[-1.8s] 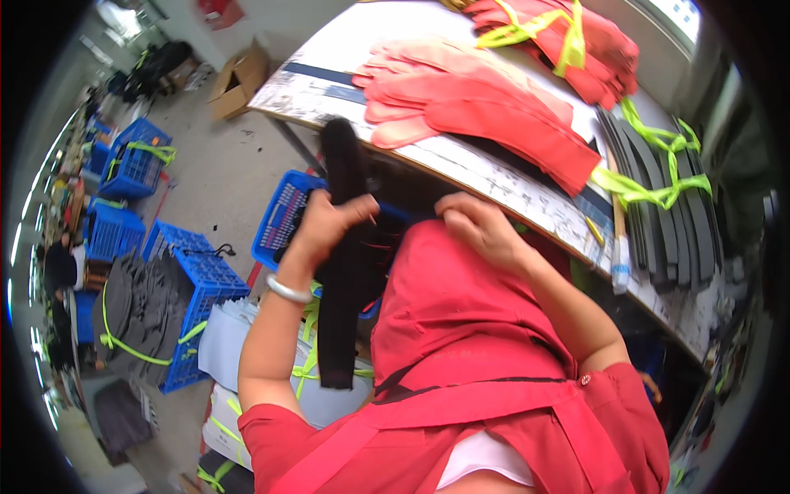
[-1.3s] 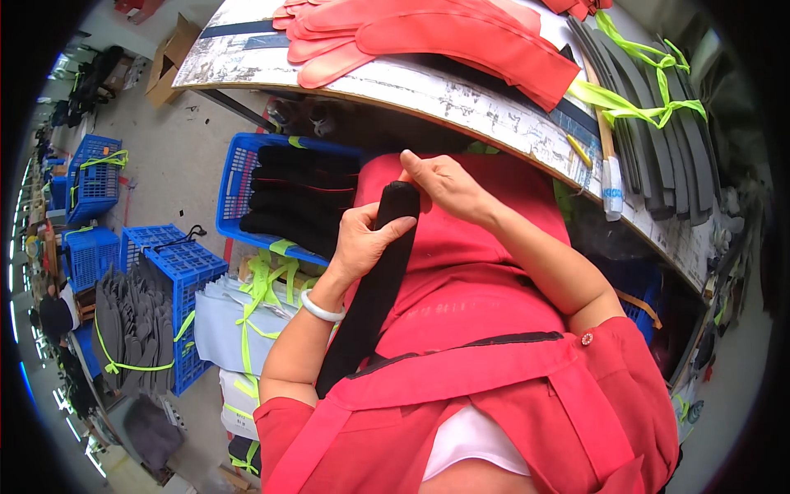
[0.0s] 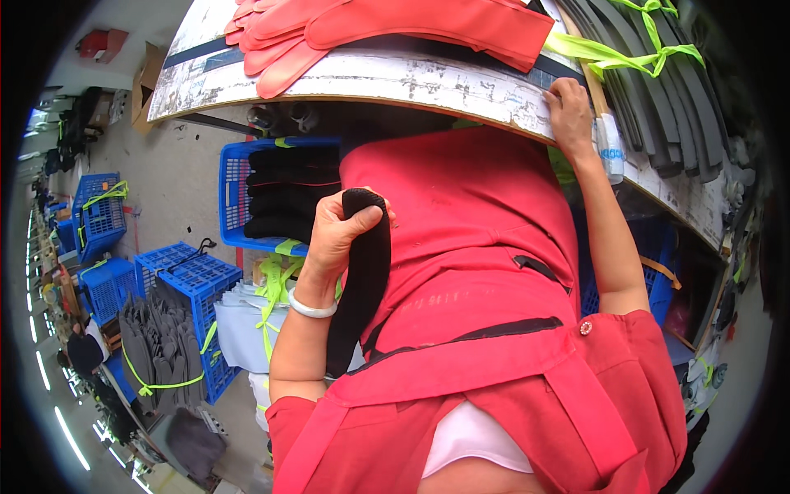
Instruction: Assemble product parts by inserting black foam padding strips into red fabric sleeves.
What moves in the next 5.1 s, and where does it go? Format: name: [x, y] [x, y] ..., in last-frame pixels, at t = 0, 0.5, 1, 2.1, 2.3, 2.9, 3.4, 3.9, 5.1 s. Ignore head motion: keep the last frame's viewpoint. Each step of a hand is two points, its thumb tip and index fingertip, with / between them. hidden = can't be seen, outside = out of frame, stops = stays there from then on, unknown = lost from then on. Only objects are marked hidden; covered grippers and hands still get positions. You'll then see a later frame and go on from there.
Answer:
black padded sleeve with red edging: [364, 282] [374, 271] [376, 279] [312, 180] [302, 201] [348, 186] [386, 185] [417, 207] [298, 126]
left hand: [379, 213]/[382, 206] [393, 220]/[395, 206] [397, 229]/[399, 216] [266, 213]/[244, 207] [318, 193]/[312, 183] [368, 181]/[358, 171] [368, 187]/[364, 173] [366, 186]/[355, 172] [347, 202]/[343, 196]
right hand: [547, 91]/[550, 86] [432, 208]/[425, 201] [422, 215]/[410, 227] [427, 166]/[428, 162] [430, 180]/[433, 171] [388, 175]/[396, 174] [387, 172]/[389, 170] [366, 171]/[369, 164] [363, 187]/[374, 179]

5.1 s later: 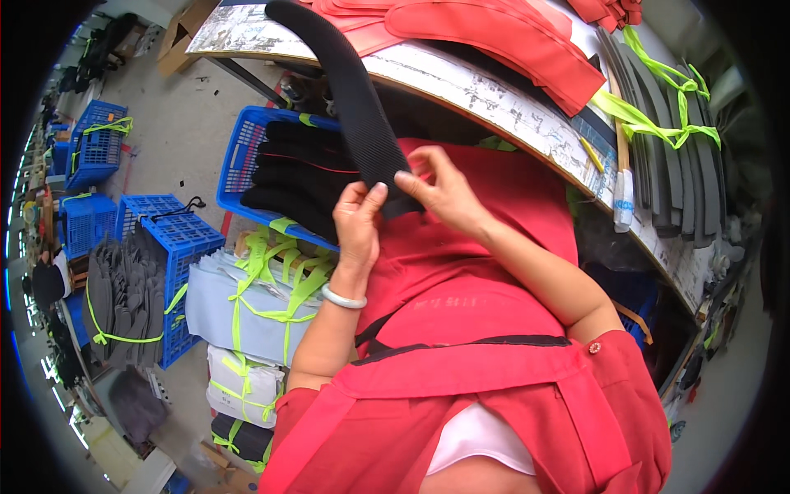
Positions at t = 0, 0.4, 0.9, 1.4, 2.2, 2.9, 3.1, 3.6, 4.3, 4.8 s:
black padded sleeve with red edging: [354, 99] [341, 127] [352, 132] [348, 133] [335, 117] [314, 151] [315, 152] [327, 152] [338, 168] [340, 187]
left hand: [379, 187]/[376, 180] [376, 169]/[383, 159] [373, 168]/[386, 172] [363, 167]/[382, 170] [407, 201]/[398, 185] [358, 158]/[371, 152] [363, 154]/[377, 150] [382, 154]/[394, 149] [280, 155]/[298, 147] [251, 164]/[262, 160]
right hand: [403, 176]/[412, 172] [403, 191]/[396, 190] [397, 192]/[404, 186] [401, 180]/[402, 186] [409, 192]/[413, 192] [420, 170]/[419, 173] [408, 182]/[403, 174] [421, 171]/[413, 165] [440, 182]/[430, 176] [428, 208]/[417, 189]

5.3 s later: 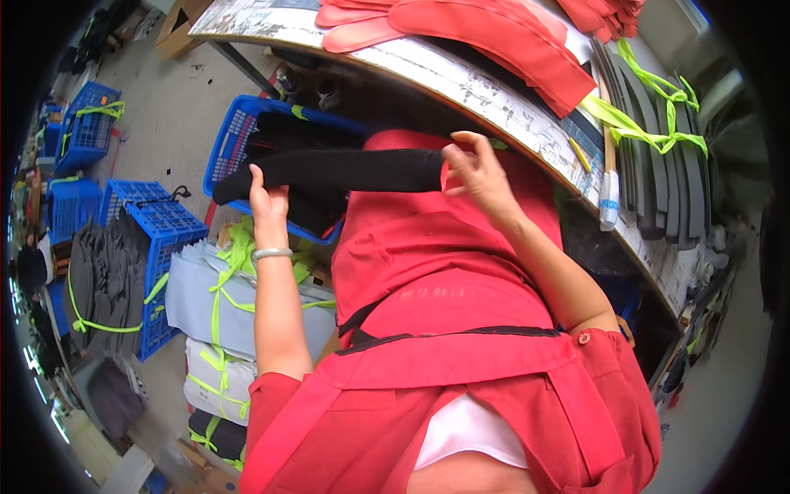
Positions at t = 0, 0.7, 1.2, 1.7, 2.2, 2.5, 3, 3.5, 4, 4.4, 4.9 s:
black padded sleeve with red edging: [331, 169] [298, 54] [417, 146] [433, 174] [455, 206] [457, 215] [406, 78] [407, 56] [375, 91] [388, 77] [373, 73]
left hand: [253, 164]/[268, 157] [262, 1]/outside [393, 132]/[390, 115] [390, 138]/[383, 123] [392, 147]/[390, 134] [394, 154]/[392, 141] [299, 141]/[301, 136] [404, 150]/[408, 148] [364, 78]/[374, 93] [371, 44]/[347, 19] [309, 11]/[277, 3]
right hand: [444, 153]/[451, 144] [376, 22]/outside [423, 121]/[424, 126] [421, 128]/[425, 133] [408, 134]/[413, 134] [405, 141]/[410, 141] [378, 209]/[385, 197] [425, 128]/[422, 141] [417, 145]/[417, 156] [440, 132]/[434, 140] [437, 143]/[428, 153]

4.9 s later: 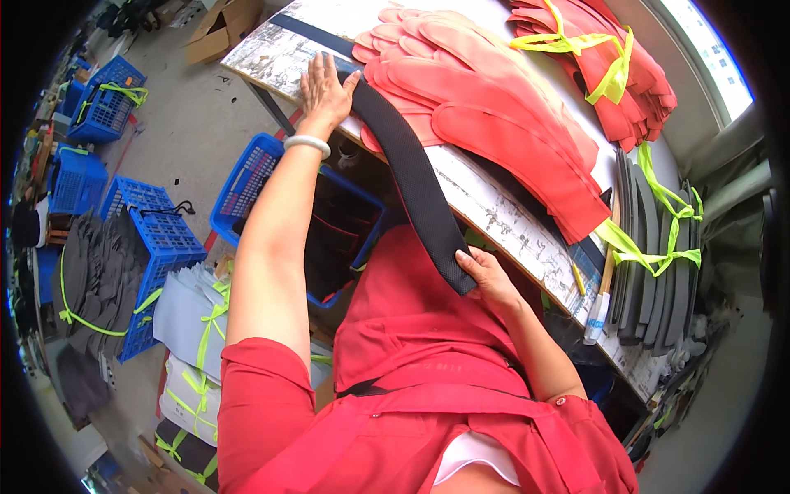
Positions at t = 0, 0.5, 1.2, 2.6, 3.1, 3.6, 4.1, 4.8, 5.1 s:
black padded sleeve with red edging: [411, 170] [339, 195] [325, 197] hidden hidden hidden hidden hidden hidden
red fabric sleeve with black reverse: [531, 151] [531, 151] [531, 151] [476, 253] [477, 255] [468, 250] [477, 230] stops
dark gray foam padding strip: hidden hidden hidden hidden [633, 261] [653, 296] [482, 278] [511, 344] [510, 346]
left hand: [358, 73]/[326, 52] [387, 275]/[389, 271] [358, 225]/[364, 231] [437, 164]/[440, 157] [439, 165]/[446, 160] [426, 159]/[437, 156] [420, 154]/[446, 163] [448, 230]/[474, 232] [449, 247]/[480, 243]
right hand: [457, 259]/[446, 264] [411, 268]/[410, 264] [409, 266]/[404, 267] [544, 313]/[547, 305] [613, 310]/[628, 303] [639, 345]/[639, 339] [531, 341]/[530, 323] [493, 269]/[497, 260] [492, 272]/[498, 260]

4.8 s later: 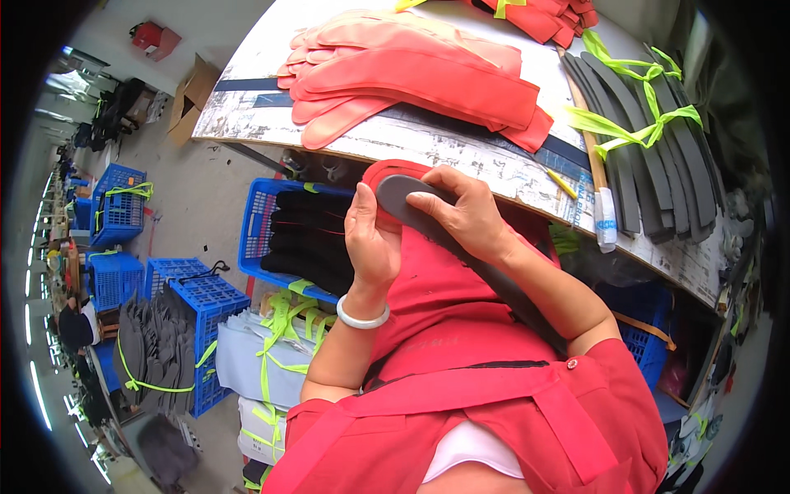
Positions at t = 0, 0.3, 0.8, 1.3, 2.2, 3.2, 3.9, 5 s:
red fabric sleeve with black reverse: [395, 172] [394, 175] [473, 203] [465, 212] [434, 201] [284, 185] [359, 213] [357, 207]
dark gray foam padding strip: [485, 270] [484, 273] [488, 283] [493, 291] [488, 281] [474, 285] [498, 307] [487, 294]
left hand: [356, 186]/[382, 178] [355, 198]/[389, 183] [371, 210]/[405, 195] [397, 231]/[407, 229] [398, 230]/[399, 225] [338, 181]/[369, 147] [383, 196]/[400, 191] [392, 192]/[401, 195]
right hand: [414, 201]/[421, 192] [412, 203]/[423, 192] [406, 214]/[414, 206] [398, 248]/[417, 236] [427, 234]/[431, 229] [378, 206]/[379, 159] [409, 243]/[396, 206] [424, 252]/[410, 235]

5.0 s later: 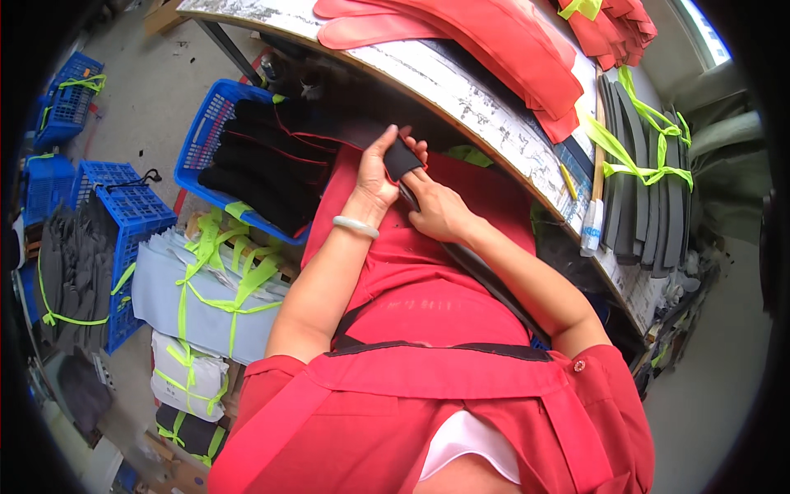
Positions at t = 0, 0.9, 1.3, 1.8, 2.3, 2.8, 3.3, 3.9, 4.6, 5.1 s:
red fabric sleeve with black reverse: [349, 128] [372, 115] [343, 119] [346, 107] [358, 117] [356, 118] [354, 119] [353, 115] [358, 116] [361, 120]
dark gray foam padding strip: [469, 262] [463, 234] [422, 197] [449, 239] [453, 249] [401, 190] [402, 189] [395, 182] [393, 176] [403, 199]
left hand: [398, 124]/[407, 131] [419, 135]/[422, 130] [392, 129]/[406, 130] [399, 139]/[403, 133] [405, 143]/[408, 137] [398, 133]/[403, 134] [393, 132]/[402, 133] [392, 135]/[401, 130] [392, 126]/[405, 131] [389, 129]/[395, 133]
right hand: [412, 199]/[401, 178] [411, 186]/[409, 164] [425, 205]/[403, 162] [407, 197]/[396, 167] [410, 200]/[401, 177] [408, 197]/[402, 177] [414, 202]/[395, 171] [406, 195]/[387, 162] [407, 190]/[390, 160] [415, 215]/[397, 179]

